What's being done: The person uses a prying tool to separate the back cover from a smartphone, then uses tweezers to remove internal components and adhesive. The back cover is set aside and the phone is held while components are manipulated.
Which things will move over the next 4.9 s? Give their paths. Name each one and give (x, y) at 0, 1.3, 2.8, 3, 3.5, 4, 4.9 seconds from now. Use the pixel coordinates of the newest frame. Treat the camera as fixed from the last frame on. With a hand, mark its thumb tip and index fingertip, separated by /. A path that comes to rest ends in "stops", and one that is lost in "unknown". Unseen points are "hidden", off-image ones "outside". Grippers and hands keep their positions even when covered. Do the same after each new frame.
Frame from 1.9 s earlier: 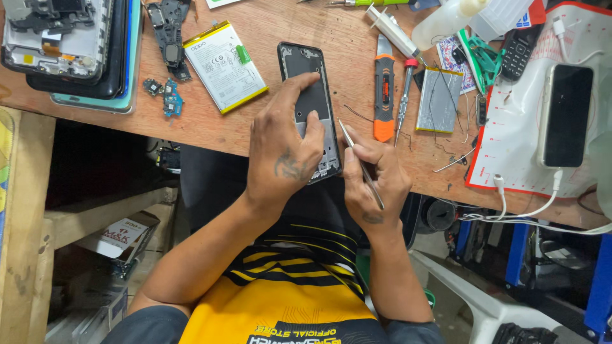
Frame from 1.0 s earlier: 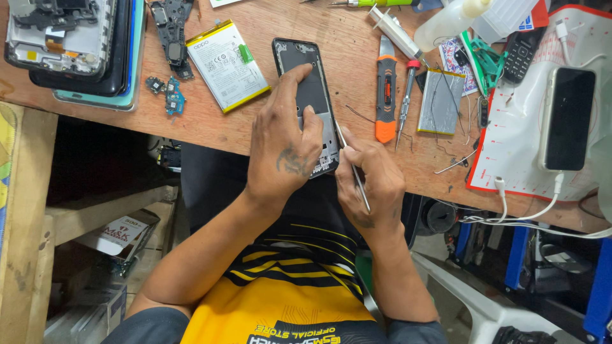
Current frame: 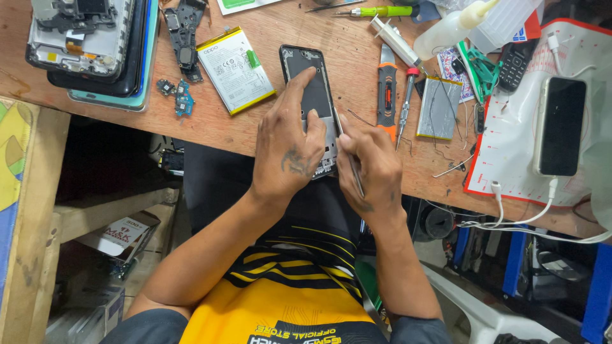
black smartphone frame: (312, 108) (311, 108) (312, 117) (315, 117) (315, 120) stops
metal tweezers: (350, 155) (346, 137) (353, 133) (360, 141) (358, 144) (359, 149) (349, 122)
left hand: (313, 111)/(308, 69) (313, 112)/(310, 68) (332, 125)/(300, 50) (327, 120)/(315, 61) (334, 116)/(324, 55) (336, 121)/(320, 76) (332, 122)/(319, 77)
right hand: (343, 145)/(347, 138) (339, 128)/(345, 128) (343, 122)/(354, 121) (347, 128)/(354, 128) (347, 130)/(354, 131) (349, 136)/(355, 134) (342, 111)/(351, 112)

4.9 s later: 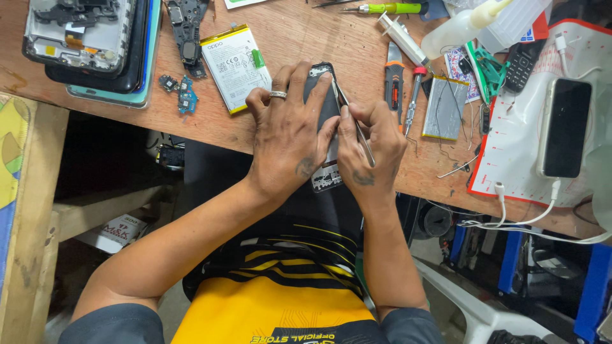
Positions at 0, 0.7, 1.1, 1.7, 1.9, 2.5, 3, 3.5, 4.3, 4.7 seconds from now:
metal tweezers: (355, 123) (355, 113) (360, 128) (367, 163) (363, 150) (361, 129) (369, 123) (362, 149) (357, 123) (360, 156)
left hand: (337, 122)/(325, 77) (337, 123)/(320, 72) (339, 124)/(319, 72) (338, 123)/(317, 71) (337, 124)/(318, 73) (338, 125)/(317, 71) (338, 124)/(318, 64) stops
right hand: (348, 112)/(357, 113) (348, 104)/(356, 105) (352, 115)/(360, 117) (359, 147)/(366, 149) (354, 137)/(362, 138) (353, 113)/(360, 119) (357, 111)/(363, 116) (353, 138)/(356, 134) (348, 113)/(354, 113) (351, 144)/(355, 140)

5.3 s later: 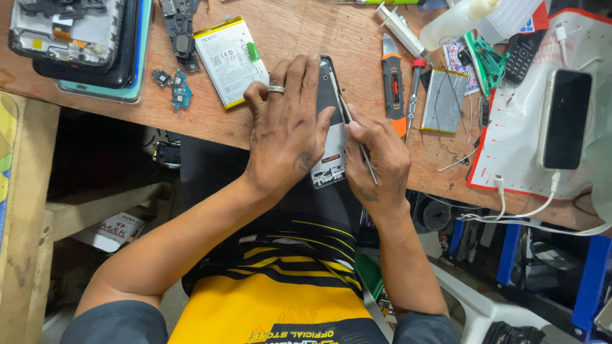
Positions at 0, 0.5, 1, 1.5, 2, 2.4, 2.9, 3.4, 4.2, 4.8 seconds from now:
black smartphone frame: (320, 120) (320, 120) (320, 120) (319, 121) (316, 119) (316, 120) (318, 119) (324, 126) (331, 143) (329, 146)
metal tweezers: (360, 141) (355, 132) (355, 138) (352, 126) (343, 127) (343, 129) (347, 144) (386, 135) (379, 115) (378, 117)
left hand: (332, 113)/(312, 58) (330, 113)/(313, 59) (331, 112)/(313, 59) (330, 114)/(314, 59) (329, 112)/(312, 57) (328, 111)/(312, 56) (329, 111)/(312, 56) (332, 113)/(318, 57) (329, 106)/(337, 61) (331, 109)/(341, 57)
right hand: (350, 131)/(355, 128) (346, 124)/(351, 115) (348, 127)/(352, 123) (347, 118)/(351, 115) (341, 130)/(340, 114) (341, 135)/(339, 119) (343, 140)/(342, 125) (371, 124)/(375, 112) (347, 109)/(357, 105) (344, 121)/(357, 105)

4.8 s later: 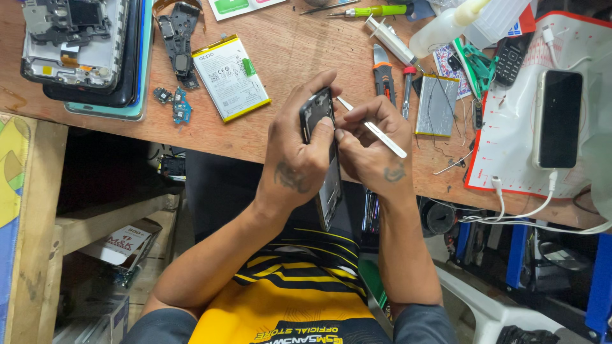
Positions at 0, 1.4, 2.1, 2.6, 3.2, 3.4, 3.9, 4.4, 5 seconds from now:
black smartphone frame: (323, 157) (322, 167) (326, 156) (328, 150) (326, 150) (320, 151) (328, 170) (328, 170) (320, 162)
metal tweezers: (372, 127) (370, 136) (388, 144) (384, 140) (382, 140) (381, 137) (384, 136) (387, 143) (390, 148)
left hand: (323, 121)/(331, 73) (324, 132)/(338, 90) (324, 134)/(308, 79) (347, 130)/(342, 121) (325, 101)/(313, 103) (332, 105)/(308, 72) (337, 125)/(327, 96) (333, 120)/(317, 90) (312, 106)/(296, 83)
right hand: (339, 132)/(351, 116) (340, 140)/(353, 126) (354, 159)/(372, 132) (348, 151)/(371, 129) (349, 149)/(369, 129) (348, 147)/(366, 125) (357, 119)/(365, 127) (353, 135)/(363, 133) (371, 148)/(375, 135)

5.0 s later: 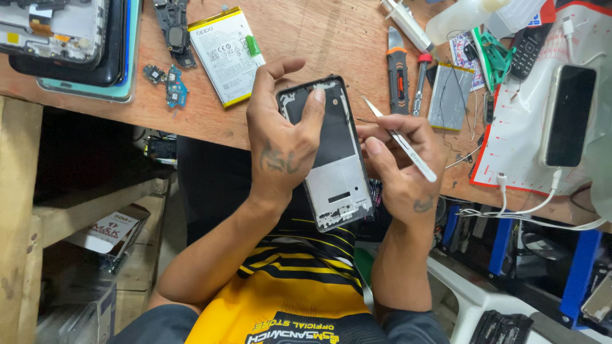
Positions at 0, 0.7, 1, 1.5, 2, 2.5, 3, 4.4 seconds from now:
black smartphone frame: (325, 153) (320, 131) (331, 140) (344, 148) (283, 99) (280, 155) (270, 150) (274, 155)
metal tweezers: (400, 140) (391, 153) (395, 151) (416, 157) (418, 162) (365, 166) (368, 185) (356, 159)
left hand: (319, 92)/(302, 64) (317, 99)/(339, 80) (329, 104)/(352, 87) (351, 141)/(366, 111) (301, 110)/(276, 55) (337, 163)/(268, 101) (330, 164)/(285, 112) (263, 177)/(231, 123)
right hand: (379, 139)/(384, 125) (363, 145)/(371, 139) (372, 123)/(376, 138) (439, 141)/(402, 150) (417, 164)/(410, 147) (364, 167)/(359, 147) (355, 171)/(365, 171) (340, 139)/(348, 139)

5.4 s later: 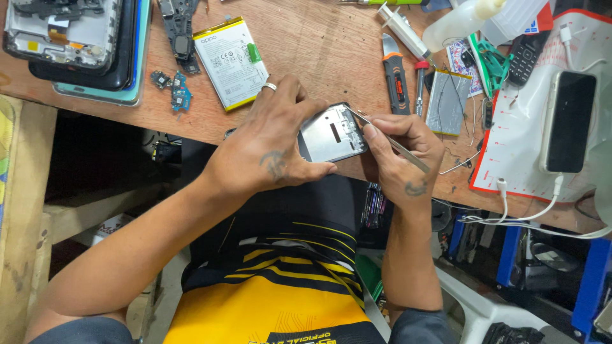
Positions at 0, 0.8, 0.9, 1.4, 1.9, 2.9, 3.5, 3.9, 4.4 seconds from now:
metal tweezers: (387, 140) (398, 123) (391, 120) (356, 119) (364, 114) (398, 121) (408, 146) (378, 128) (350, 120)
left hand: (329, 174)/(323, 101) (320, 178)/(326, 102) (319, 177)/(325, 98) (316, 179)/(319, 90) (314, 182)/(314, 93) stops
right hand: (370, 127)/(378, 124) (377, 117)/(378, 106) (369, 116)/(369, 105) (356, 116)/(348, 107) (340, 115)/(354, 106) (366, 117)/(385, 108) (373, 147)/(396, 137) (359, 119)/(367, 117) (345, 124)/(347, 116)

